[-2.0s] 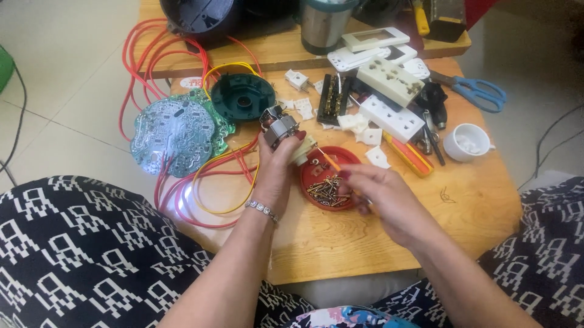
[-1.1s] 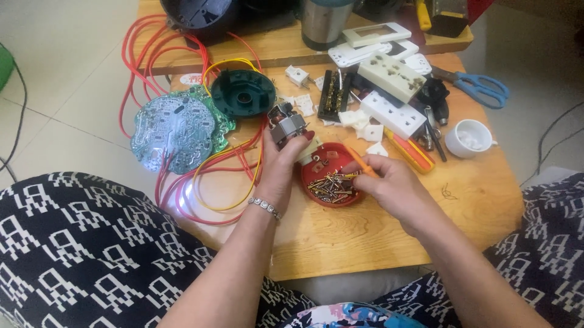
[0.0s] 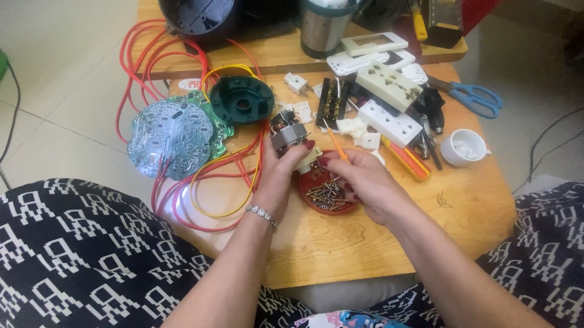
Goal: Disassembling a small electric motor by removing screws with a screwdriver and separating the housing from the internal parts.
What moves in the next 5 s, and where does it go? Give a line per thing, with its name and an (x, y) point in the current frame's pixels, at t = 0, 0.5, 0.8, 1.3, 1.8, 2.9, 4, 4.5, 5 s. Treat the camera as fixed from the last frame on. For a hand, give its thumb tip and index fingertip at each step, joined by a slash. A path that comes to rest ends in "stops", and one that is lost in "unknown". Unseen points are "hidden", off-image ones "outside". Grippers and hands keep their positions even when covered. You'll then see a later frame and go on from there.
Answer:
small electric motor: (291, 138) (290, 138) (287, 137) (282, 132) (284, 127) (282, 129) stops
thin orange screwdriver: (340, 151) (340, 155) (343, 156) (345, 156) (343, 162) (337, 158) (331, 177) stops
cream plastic gear housing cap: (309, 161) (308, 160) (306, 159) (300, 151) (302, 147) (298, 149) stops
left hand: (316, 148)/(293, 125) (314, 147)/(294, 125) (309, 143)/(289, 123) (296, 132)/(279, 125) (296, 132)/(288, 120) (292, 136)/(293, 132) (289, 131)/(276, 123) stops
right hand: (327, 166)/(324, 167) (334, 167)/(333, 163) (337, 167)/(335, 164) (332, 168)/(331, 159) (335, 176)/(328, 163) stops

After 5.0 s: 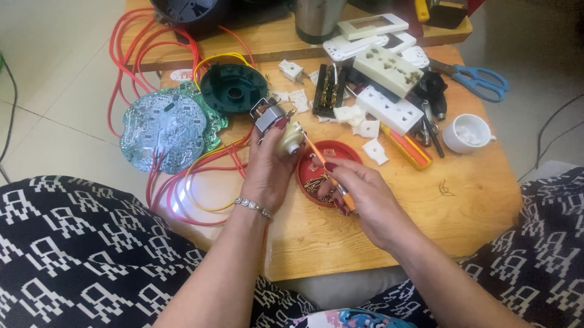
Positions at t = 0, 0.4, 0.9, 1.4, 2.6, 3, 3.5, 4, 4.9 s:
thin orange screwdriver: (328, 169) (327, 167) (330, 170) (334, 172) (337, 179) (331, 169) (331, 168) (332, 168) (334, 178)
left hand: (283, 124)/(274, 116) (281, 125)/(272, 117) (284, 125)/(273, 118) (289, 128)/(276, 113) (291, 130)/(276, 115) stops
right hand: (331, 169)/(318, 159) (331, 167)/(318, 159) (333, 166)/(320, 160) (334, 163)/(327, 170) (335, 168)/(319, 158) (334, 183)/(322, 153) (330, 177)/(328, 161) (333, 179)/(330, 154) (329, 178)/(319, 174)

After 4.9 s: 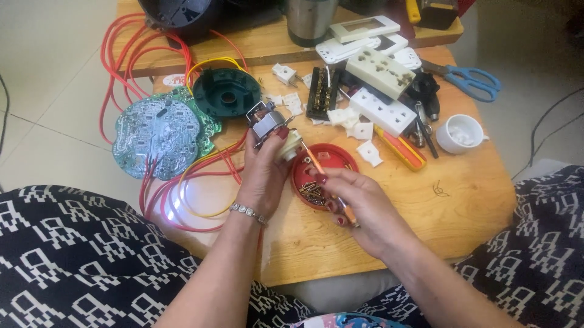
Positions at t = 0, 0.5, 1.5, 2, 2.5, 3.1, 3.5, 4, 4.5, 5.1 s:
thin orange screwdriver: (328, 181) (331, 180) (328, 179) (329, 181) (325, 172) (326, 173) (328, 174) (327, 166) (332, 168) (334, 166)
right hand: (322, 181)/(313, 178) (335, 169)/(322, 173) (331, 177)/(320, 161) (325, 177)/(315, 172) (317, 182)/(319, 162) (324, 187)/(321, 159) (324, 186)/(322, 159) (327, 178)/(324, 160) (324, 183)/(324, 160) (328, 178)/(324, 168)

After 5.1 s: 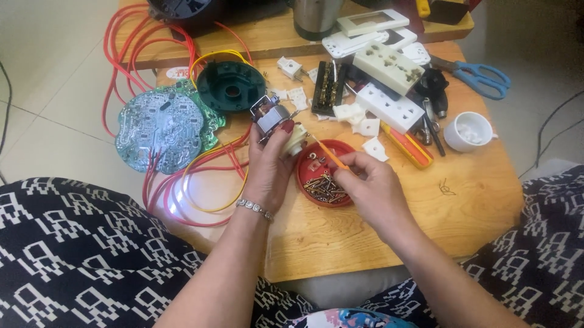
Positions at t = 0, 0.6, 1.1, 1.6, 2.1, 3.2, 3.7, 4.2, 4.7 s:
thin orange screwdriver: (338, 162) (343, 135) (339, 136) (342, 136) (332, 140) (314, 149) (313, 142) (359, 106) (350, 105)
cream plastic gear housing cap: (296, 141) (304, 145) (304, 143) (301, 143) (295, 137) (292, 148) (291, 157) (324, 117) (321, 126)
cream plastic gear disc: hidden hidden hidden hidden hidden hidden (292, 153) (325, 114) (323, 123)
left hand: (292, 127)/(274, 111) (312, 131)/(285, 107) (311, 129)/(282, 107) (306, 129)/(281, 108) (283, 119)/(279, 110) (274, 114)/(273, 112) (260, 112)/(268, 108) (266, 116)/(270, 113) (270, 117)/(274, 113)
right hand: (332, 175)/(327, 164) (323, 146)/(323, 144) (322, 150)/(318, 148) (326, 151)/(323, 150) (319, 155)/(318, 155) (294, 166)/(305, 153) (302, 158)/(306, 156) (341, 122)/(340, 121) (341, 123)/(346, 119)

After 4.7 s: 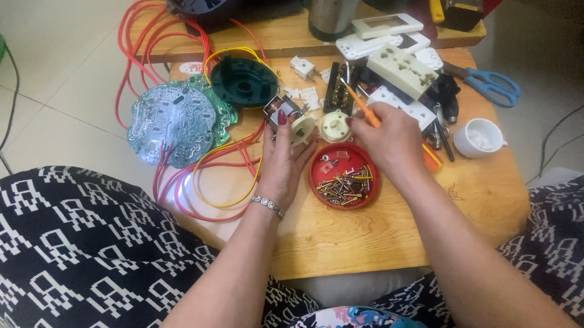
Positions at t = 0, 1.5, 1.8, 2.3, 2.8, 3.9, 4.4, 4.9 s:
small electric motor: (288, 118) (292, 119) (292, 119) (293, 121) (289, 124) (287, 129) (288, 132) (289, 134)
thin orange screwdriver: (363, 108) (345, 120) (389, 100) (361, 107) (336, 104) (389, 164) (351, 160) (336, 159)
cream plastic gear disc: (335, 124) (334, 128) (362, 111) (338, 121) (317, 118) stops
left hand: (284, 117)/(285, 113) (287, 115)/(285, 112) (284, 116)/(286, 114) (274, 115)/(296, 116) (260, 118)/(294, 121) (292, 107)/(279, 110) (278, 103)/(283, 119) (282, 100)/(272, 115)
right hand: (353, 125)/(357, 121) (340, 132)/(350, 122) (374, 113)/(378, 108) (346, 121)/(348, 117) (330, 117)/(333, 114) (387, 174)/(385, 160) (362, 177)/(349, 157) (348, 173)/(338, 161)

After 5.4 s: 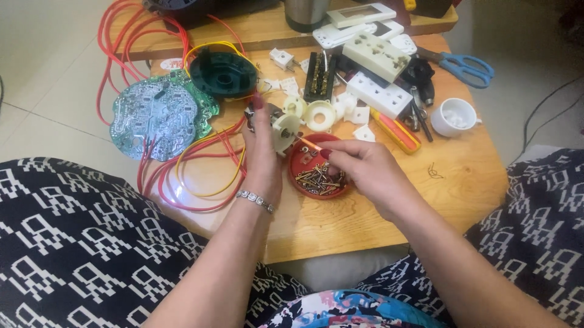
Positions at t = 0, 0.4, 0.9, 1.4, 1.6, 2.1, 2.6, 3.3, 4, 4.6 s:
small electric motor: (275, 125) (279, 123) (279, 120) (284, 120) (278, 120) (279, 120) (283, 121) stops
thin orange screwdriver: (318, 149) (319, 153) (331, 153) (332, 154) (322, 155) (327, 154) (335, 156) (329, 153) (330, 155) (335, 154)
left hand: (261, 96)/(259, 108) (250, 105)/(264, 112) (257, 98)/(273, 104) (262, 100)/(264, 105) (255, 100)/(268, 109) (256, 104)/(266, 109) (263, 109)/(275, 112) (266, 103)/(267, 105) (264, 108)/(270, 109) (265, 104)/(269, 103)
right hand: (328, 158)/(317, 146) (328, 167)/(317, 155) (329, 162)/(322, 146) (331, 168)/(326, 153) (336, 167)/(320, 151) (332, 166)/(330, 158) (336, 168)/(330, 153) (341, 168)/(329, 153) (344, 162)/(333, 172) (337, 170)/(333, 147)

